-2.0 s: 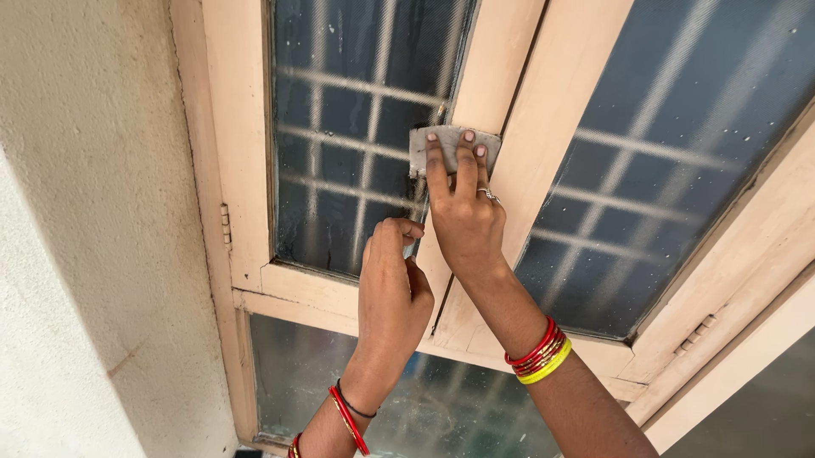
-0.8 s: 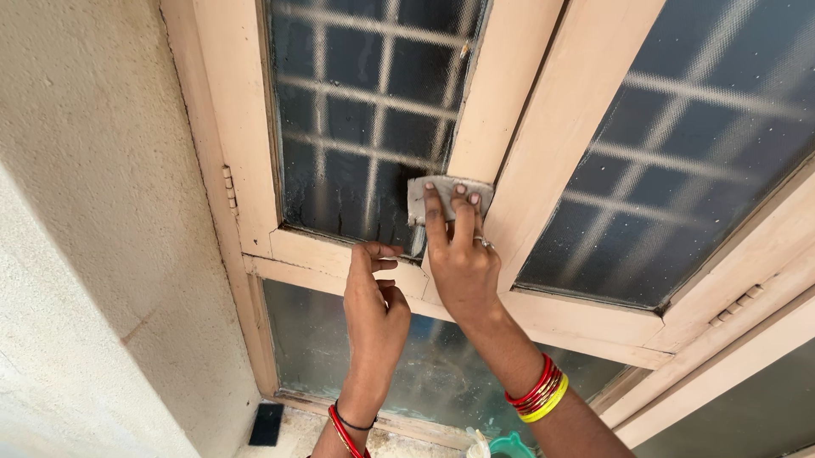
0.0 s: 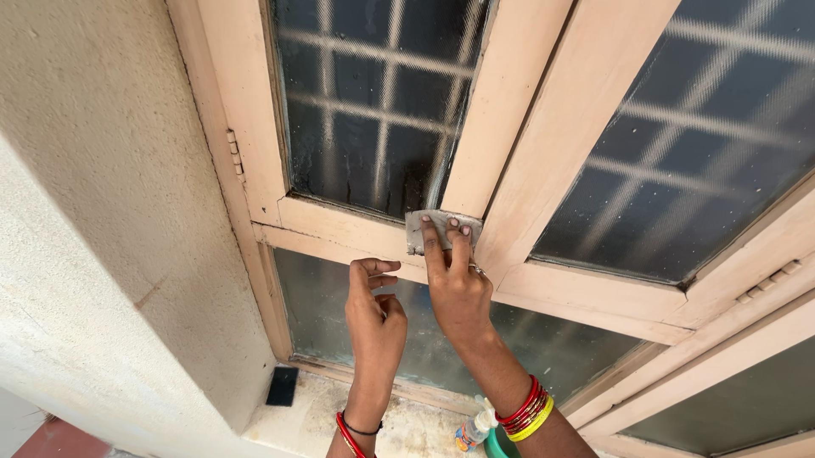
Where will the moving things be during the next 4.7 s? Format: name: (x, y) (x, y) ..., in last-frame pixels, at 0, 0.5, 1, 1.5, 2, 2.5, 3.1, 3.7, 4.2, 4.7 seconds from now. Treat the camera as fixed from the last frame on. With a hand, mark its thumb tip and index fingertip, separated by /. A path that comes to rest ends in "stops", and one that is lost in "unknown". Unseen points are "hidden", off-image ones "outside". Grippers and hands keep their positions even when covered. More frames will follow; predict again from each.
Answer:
grey scrubbing pad: (442, 233) (433, 254) (432, 257) (429, 293) (476, 344) (477, 391) (487, 412) hidden hidden hidden
left hand: (391, 301)/(387, 270) (388, 323)/(384, 296) (387, 326)/(384, 298) (393, 338)/(393, 310) (417, 351)/(419, 328) (458, 383)/(460, 369) (481, 409)/(478, 397) (480, 411)/(475, 400) (477, 420)/(472, 411) (479, 424)/(474, 414)
right hand: (441, 246)/(430, 221) (434, 266)/(422, 242) (439, 275)/(423, 248) (450, 315)/(426, 290) (484, 351)/(482, 335) (482, 390)/(486, 379) (490, 407)/(494, 397) (491, 405)/(491, 403) (489, 406)/(489, 405) (482, 408)/(493, 390)

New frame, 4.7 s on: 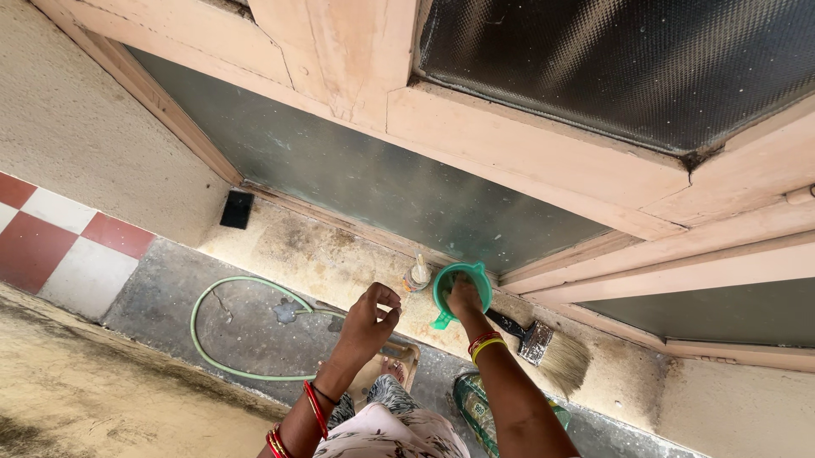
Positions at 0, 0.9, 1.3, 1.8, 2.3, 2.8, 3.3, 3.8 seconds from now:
left hand: (397, 311)/(393, 301) (402, 312)/(398, 303) (401, 312)/(396, 304) (398, 313)/(393, 306) (395, 316)/(390, 309) (393, 318)/(388, 310) (388, 322)/(382, 315) (390, 324)/(386, 317)
right hand: (443, 290)/(462, 274) (443, 277)/(448, 272) (451, 282)/(452, 273) (446, 283)/(447, 271) (457, 273)/(458, 280) (440, 288)/(441, 282) (446, 289)/(448, 287) (445, 293)/(442, 289)

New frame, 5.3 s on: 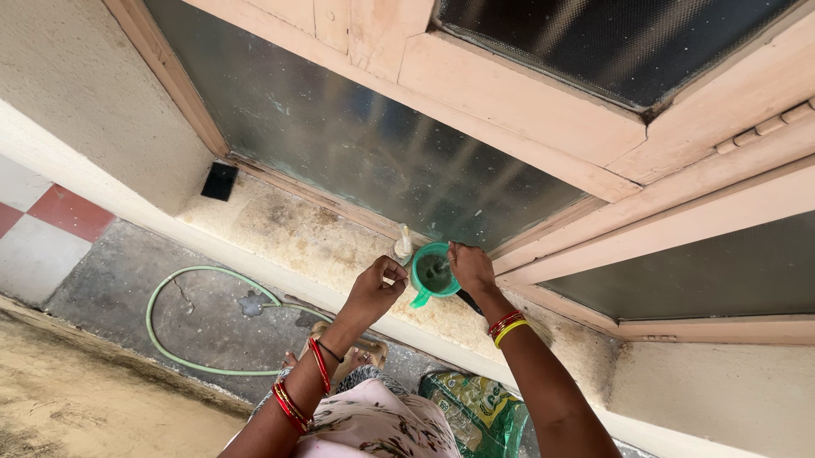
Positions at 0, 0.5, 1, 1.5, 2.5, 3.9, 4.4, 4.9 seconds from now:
grey scrubbing pad: hidden hidden (450, 269) (422, 252) (244, 106) (248, 11) outside (229, 4)
left hand: (404, 281)/(401, 274) (411, 284)/(410, 279) (417, 285)/(414, 278) (422, 265)/(400, 241) (245, 119)/(235, 91) (244, 36)/outside (234, 35)/outside (154, 27)/outside
right hand: (450, 245)/(456, 259) (446, 248)/(453, 261) (463, 241)/(437, 247) (443, 219)/(410, 222) (344, 59)/(313, 23) (321, 37)/(310, 7) (261, 58)/(251, 7) (235, 39)/outside

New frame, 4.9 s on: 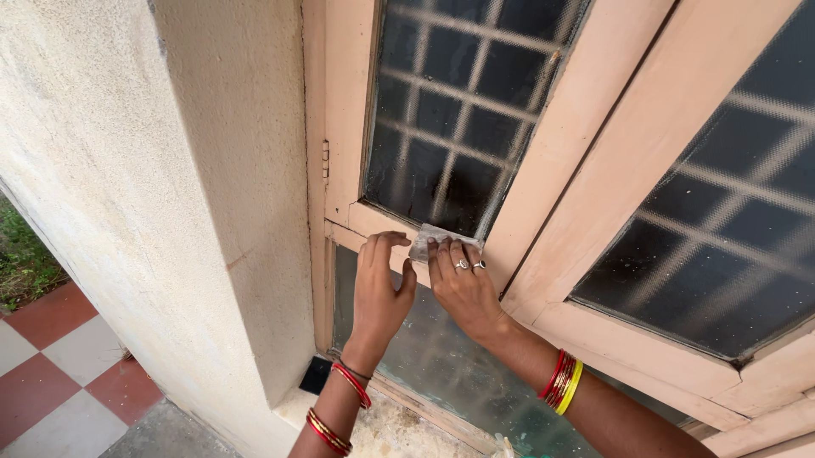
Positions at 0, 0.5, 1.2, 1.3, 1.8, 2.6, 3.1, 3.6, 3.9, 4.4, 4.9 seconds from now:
grey scrubbing pad: (446, 247) (413, 233) (381, 211) (381, 210) (388, 173) (450, 203) (492, 206) (507, 176) (506, 173) (471, 153) (402, 153)
left hand: (409, 265)/(404, 241) (382, 278)/(376, 267) (358, 289)/(354, 278) (360, 286)/(355, 276) (382, 290)/(379, 281) (410, 309)/(415, 296) (445, 269)/(448, 240) (451, 273)/(447, 250) (450, 275)/(446, 248) (449, 275)/(446, 250) (440, 275)/(443, 262)
right hand: (444, 267)/(437, 239) (415, 250)/(406, 223) (379, 226)/(374, 205) (379, 223)/(375, 203) (386, 198)/(379, 179) (448, 233)/(449, 225) (482, 248)/(480, 231) (496, 223)/(496, 196) (503, 211)/(498, 192) (477, 190)/(461, 171) (409, 184)/(392, 165)

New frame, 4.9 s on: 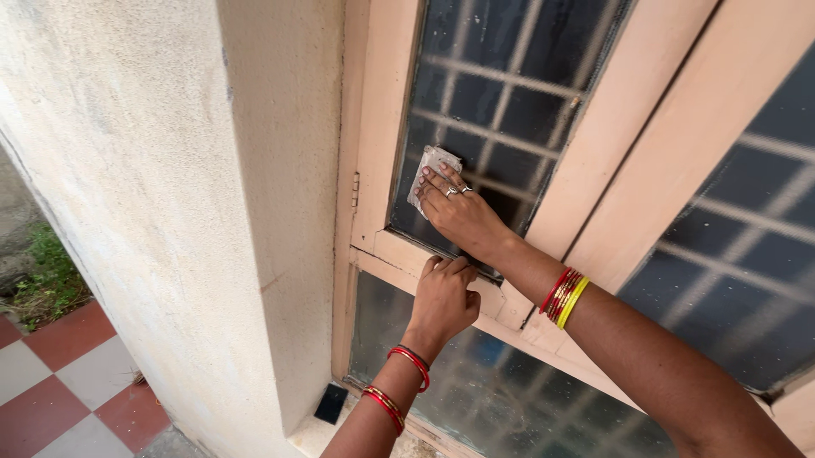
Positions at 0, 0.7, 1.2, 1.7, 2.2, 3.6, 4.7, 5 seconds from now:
grey scrubbing pad: (433, 178) (424, 124) (453, 132) (542, 142) (533, 166) (545, 149) (551, 122) (560, 100)
left hand: (467, 295)/(470, 282) (458, 290)/(471, 277) (456, 286)/(469, 280) (457, 287)/(471, 279) (456, 290)/(471, 280) (458, 289)/(472, 281) (543, 169)/(575, 117) (546, 151)/(582, 101)
right hand: (438, 207)/(423, 189) (424, 147)/(412, 140) (442, 162)/(438, 154) (522, 168)/(517, 154) (521, 190)/(518, 165) (526, 180)/(529, 144) (631, 140)/(627, 110) (627, 144)/(619, 114)

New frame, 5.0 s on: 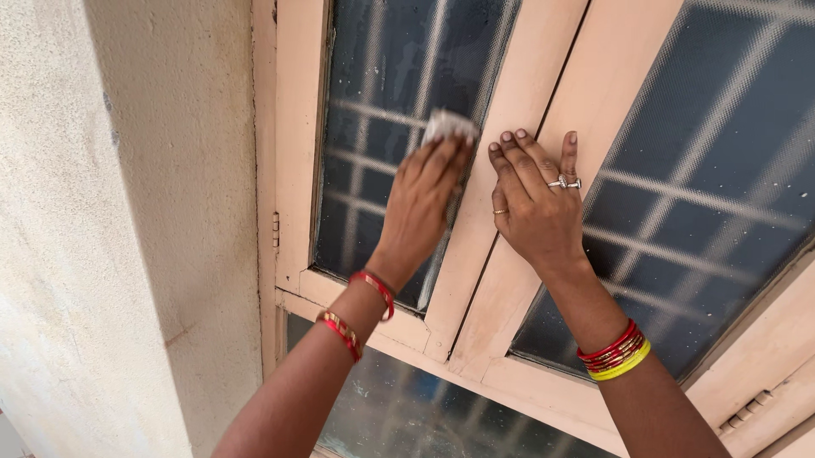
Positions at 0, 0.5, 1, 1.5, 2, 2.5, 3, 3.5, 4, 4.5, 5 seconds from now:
grey scrubbing pad: (447, 137) (448, 134) (422, 173) (390, 202) (387, 198) (424, 171) (453, 137) (455, 126) (457, 135) (448, 133) (370, 119)
left hand: (442, 182)/(464, 139) (454, 179)/(466, 135) (417, 191)/(421, 154) (366, 183)/(401, 173) (364, 182)/(396, 174) (421, 198)/(430, 154) (458, 183)/(470, 127) (463, 183)/(474, 129) (460, 185)/(476, 139) (447, 177)/(465, 130) (374, 153)/(382, 109)
right hand: (504, 175)/(495, 149) (505, 174)/(495, 150) (508, 174)/(497, 150) (462, 193)/(422, 173) (458, 206)/(418, 193) (512, 171)/(498, 135) (504, 177)/(496, 136) (505, 178)/(495, 138) (507, 179)/(496, 142) (504, 178)/(492, 143) (492, 164)/(486, 137)

